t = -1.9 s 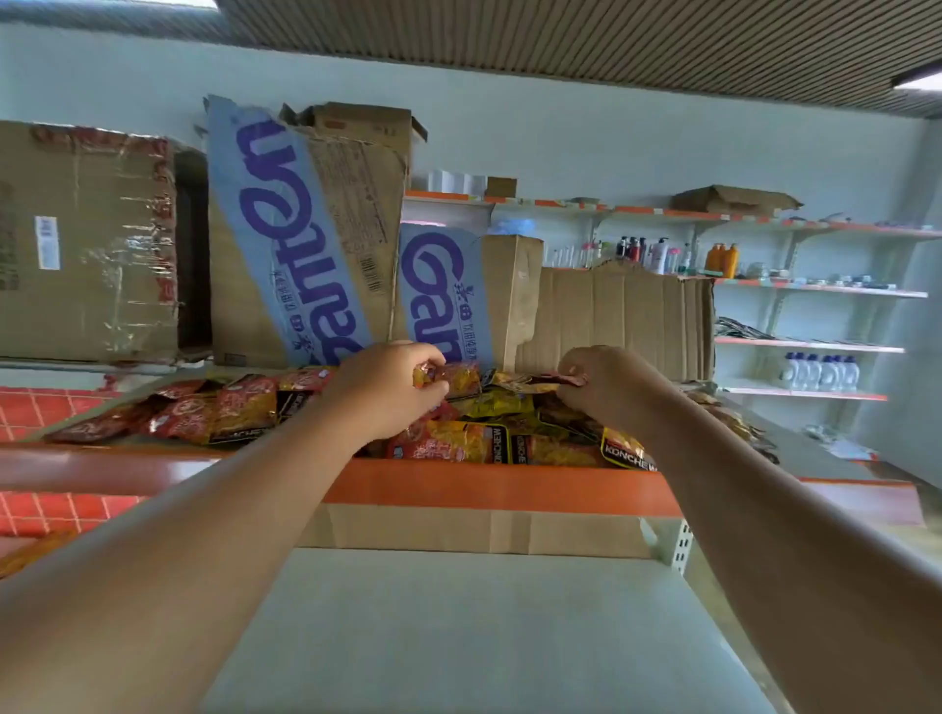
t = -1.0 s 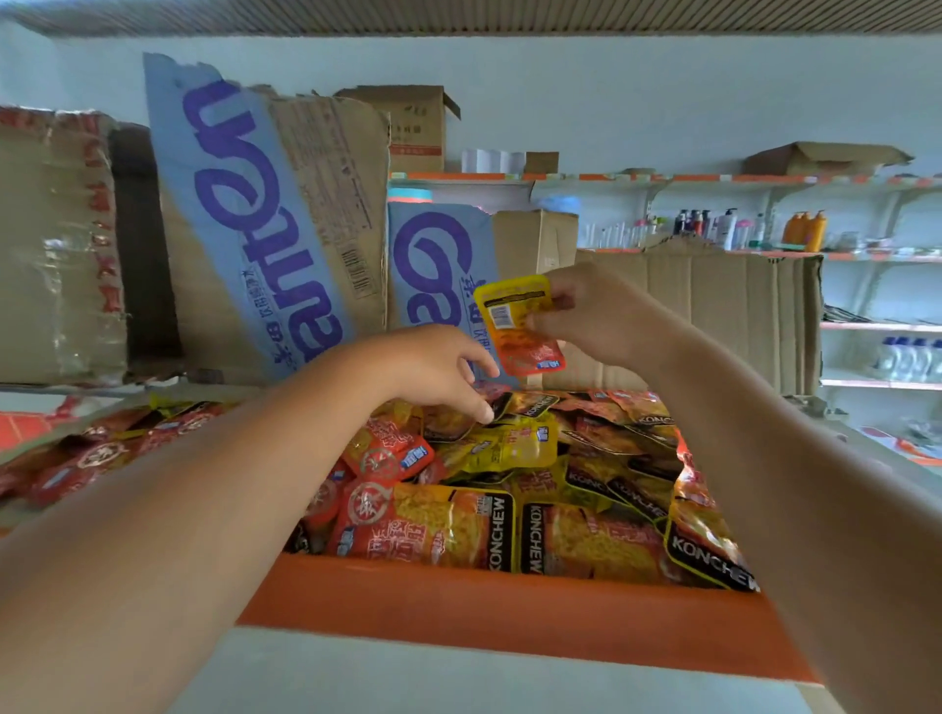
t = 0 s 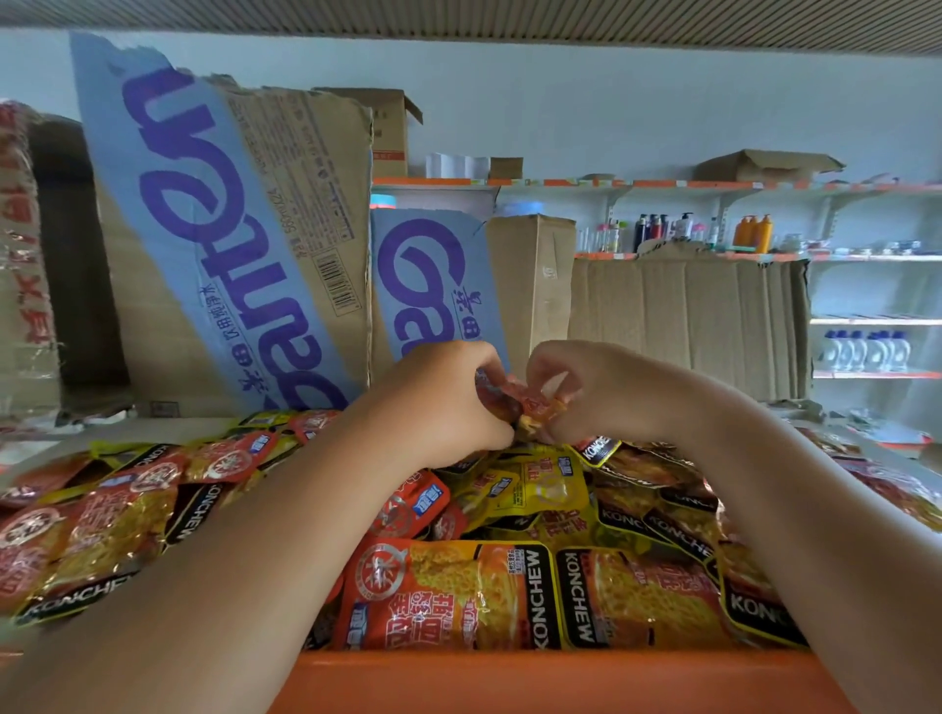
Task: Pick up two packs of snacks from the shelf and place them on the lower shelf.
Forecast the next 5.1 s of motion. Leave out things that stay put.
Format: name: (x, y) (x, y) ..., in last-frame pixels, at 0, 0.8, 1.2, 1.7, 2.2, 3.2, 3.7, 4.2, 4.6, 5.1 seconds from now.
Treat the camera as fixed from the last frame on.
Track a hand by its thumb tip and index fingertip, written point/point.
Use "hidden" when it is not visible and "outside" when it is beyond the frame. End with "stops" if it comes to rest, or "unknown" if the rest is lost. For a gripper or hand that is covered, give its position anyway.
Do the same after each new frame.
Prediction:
red-orange Konchew snack pack: (567, 421) (563, 336) (521, 312) (251, 336) outside outside outside outside outside outside
red-orange Konchew snack pack: (500, 396) (509, 326) (439, 352) (109, 394) hidden outside outside outside outside outside
left hand: (509, 429)/(508, 382) (511, 368)/(520, 279) (457, 389)/(452, 279) (155, 441)/(90, 297) unknown
right hand: (538, 434)/(526, 395) (542, 354)/(546, 337) (516, 363)/(519, 347) (261, 415)/(263, 370) outside outside outside outside outside outside

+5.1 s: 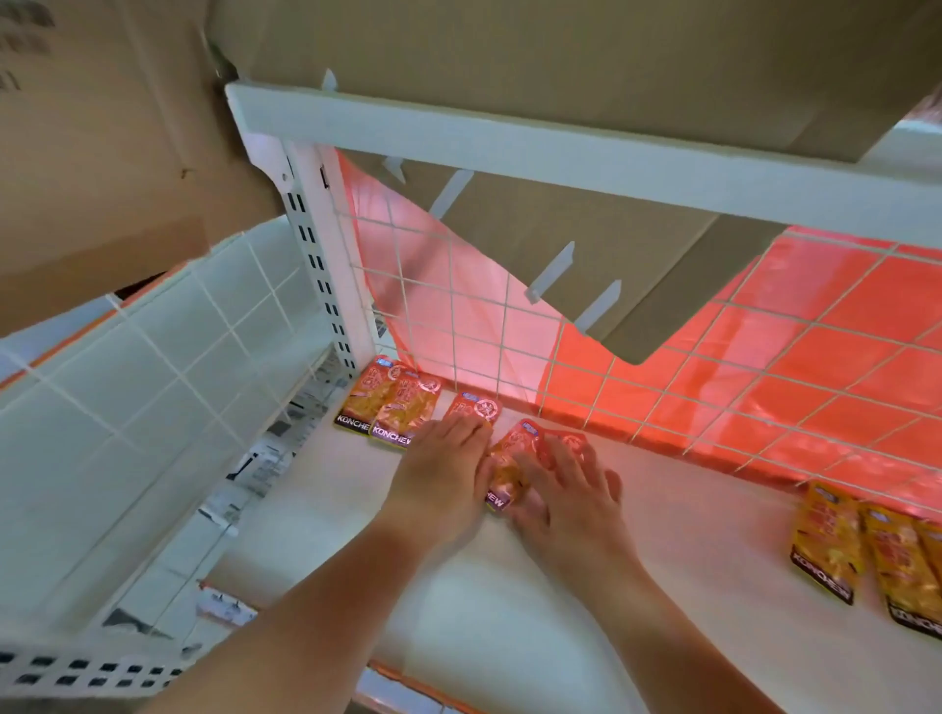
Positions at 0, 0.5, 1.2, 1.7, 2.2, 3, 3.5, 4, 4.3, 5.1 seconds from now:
red-orange Konchew snack pack: (565, 452) (540, 439) (535, 436) (538, 435) (534, 437) (533, 451) (537, 436) (535, 445) (535, 447) (525, 444)
red-orange Konchew snack pack: (511, 464) (498, 451) (497, 436) stops
left hand: (489, 454)/(488, 433) (470, 435)/(460, 408) (434, 430)/(428, 394) (462, 442)/(467, 410) (448, 439)/(470, 408) (475, 459)/(483, 414) (502, 476)/(511, 433) (484, 465)/(510, 437) stops
right hand: (516, 502)/(516, 453) (510, 500)/(505, 443) (510, 483)/(496, 442) (493, 484)/(502, 431) (485, 479)/(493, 425) (508, 485)/(534, 430) (538, 457)/(547, 431) (526, 470)/(534, 445) (518, 479)/(536, 437) (506, 468)/(533, 426)

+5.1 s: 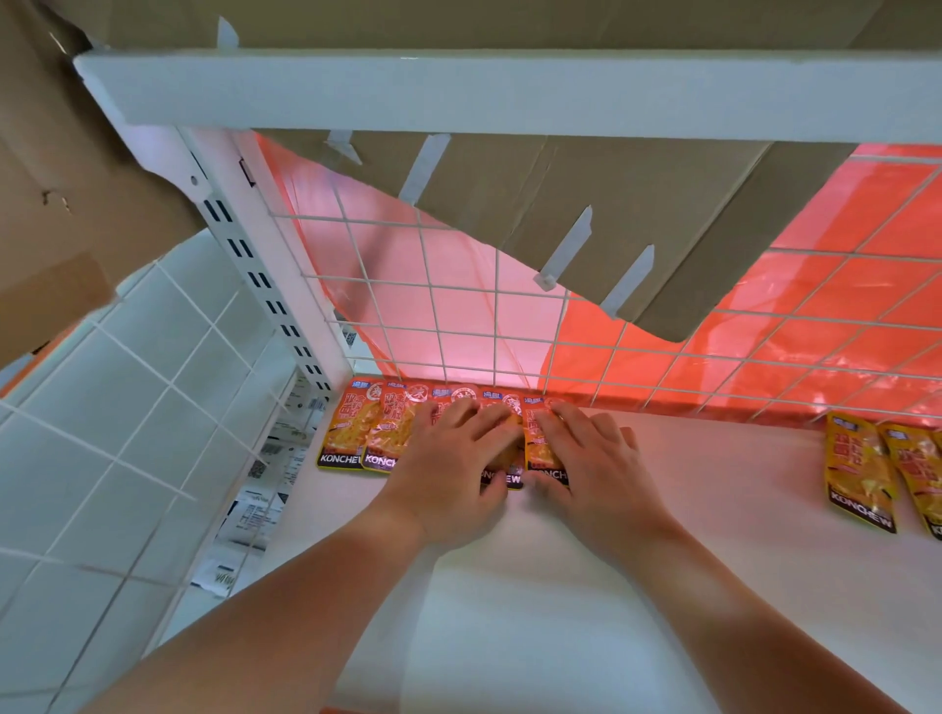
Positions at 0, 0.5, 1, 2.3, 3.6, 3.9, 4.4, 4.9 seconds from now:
red-orange Konchew snack pack: (542, 439) (542, 442) (545, 446) (545, 417) hidden hidden hidden hidden
left hand: (502, 476)/(515, 432) (511, 470)/(514, 420) (517, 467)/(515, 422) (620, 512)/(619, 440) unknown
right hand: (526, 469)/(542, 414) (531, 467)/(537, 415) (536, 462)/(545, 413) (642, 507)/(655, 455) unknown

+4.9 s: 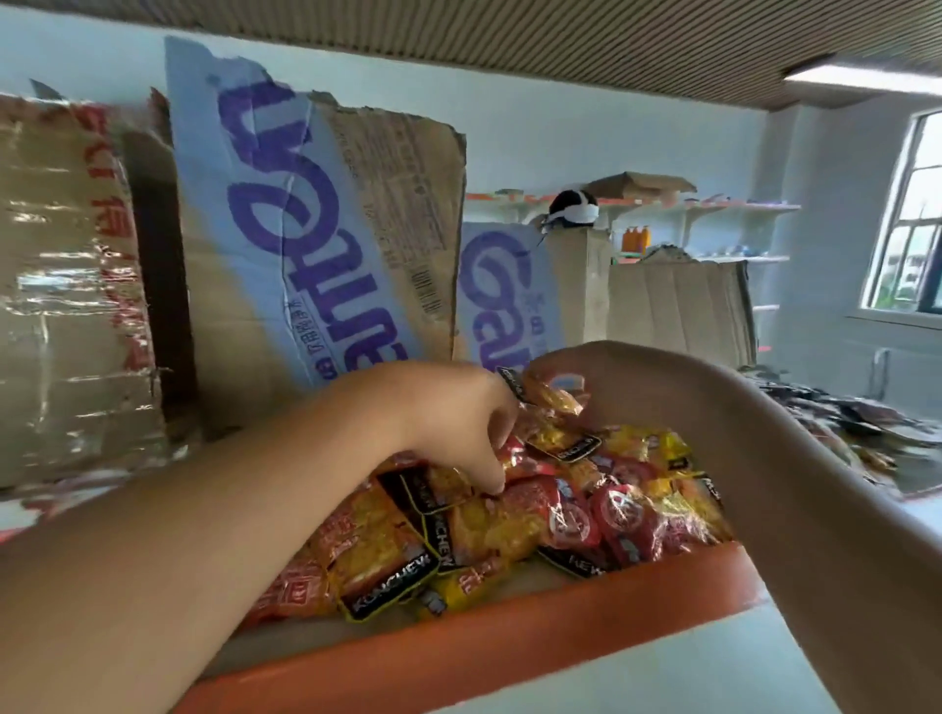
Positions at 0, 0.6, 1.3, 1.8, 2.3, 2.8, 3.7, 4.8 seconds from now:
red-orange Konchew snack pack: hidden (461, 416) (466, 400) (428, 337) outside hidden outside outside
red-orange Konchew snack pack: (545, 395) (547, 446) (536, 411) (552, 316) (0, 372) hidden outside outside
left hand: (510, 487)/(500, 450) (445, 448)/(442, 422) (460, 441)/(456, 389) (434, 384)/(410, 330) outside unknown
right hand: (576, 423)/(521, 370) (586, 427)/(504, 444) (545, 437)/(548, 413) (550, 356)/(552, 329) outside/(3, 388) unknown

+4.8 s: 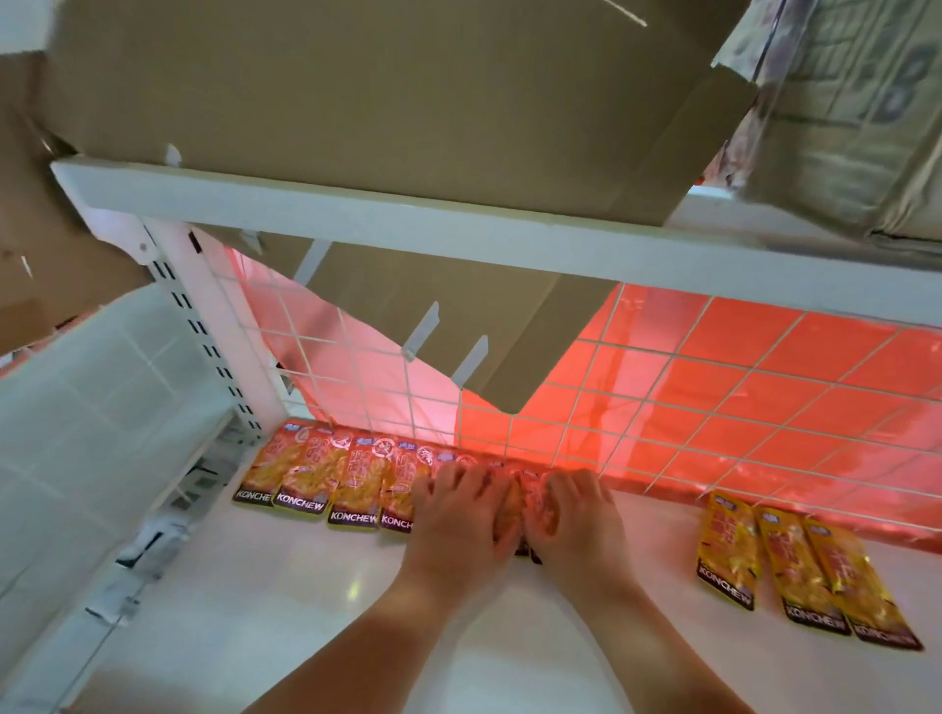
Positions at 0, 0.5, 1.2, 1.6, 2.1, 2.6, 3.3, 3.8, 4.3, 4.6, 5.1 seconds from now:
red-orange Konchew snack pack: (506, 505) (503, 507) (509, 506) (505, 509) (510, 507) (511, 510) (513, 513) (488, 500) hidden hidden hidden
left hand: (518, 522)/(509, 483) (518, 521)/(510, 483) (514, 519)/(510, 481) (515, 522)/(513, 485) (502, 520)/(512, 484) (502, 514)/(513, 486) (510, 513)/(514, 489) (619, 531)/(637, 488) unknown
right hand: (530, 522)/(543, 504) (530, 511)/(536, 488) (535, 503)/(543, 482) (531, 511)/(541, 486) (534, 508)/(545, 481) (533, 507)/(542, 484) (550, 498)/(551, 480) (669, 497)/(670, 465) unknown

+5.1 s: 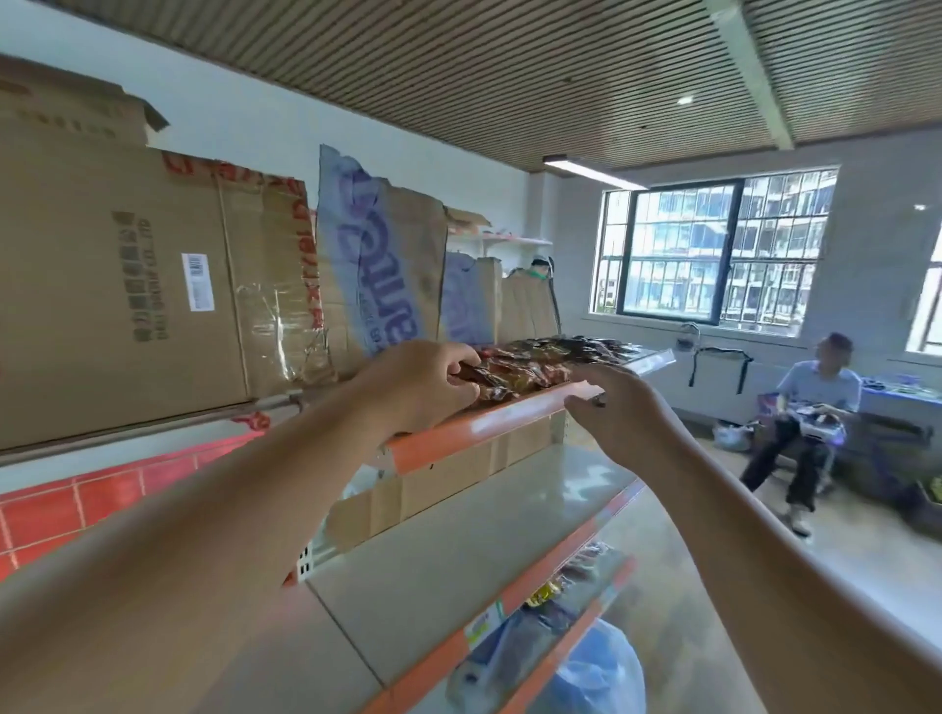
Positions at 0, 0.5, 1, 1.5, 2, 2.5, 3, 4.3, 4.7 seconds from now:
red-orange Konchew snack pack: hidden hidden hidden hidden (465, 356) (473, 342) (469, 340) (473, 319) (481, 298)
red-orange Konchew snack pack: hidden hidden (499, 350) (497, 355) (495, 347) (499, 340) (500, 333) (493, 343) (501, 298)
left hand: (475, 385)/(477, 354) (479, 339)/(481, 328) (469, 334)/(470, 328) (478, 342)/(470, 344) (468, 342)/(466, 340) (462, 345)/(466, 349) (463, 316)/(463, 322) (470, 334)/(469, 315) (480, 316)/(476, 296)
right hand: (567, 397)/(569, 368) (535, 352)/(534, 343) (503, 339)/(501, 330) (492, 358)/(490, 348) (491, 350)/(488, 339) (493, 343)/(492, 331) (493, 334)/(493, 324) (496, 348)/(499, 335) (499, 314)/(507, 298)

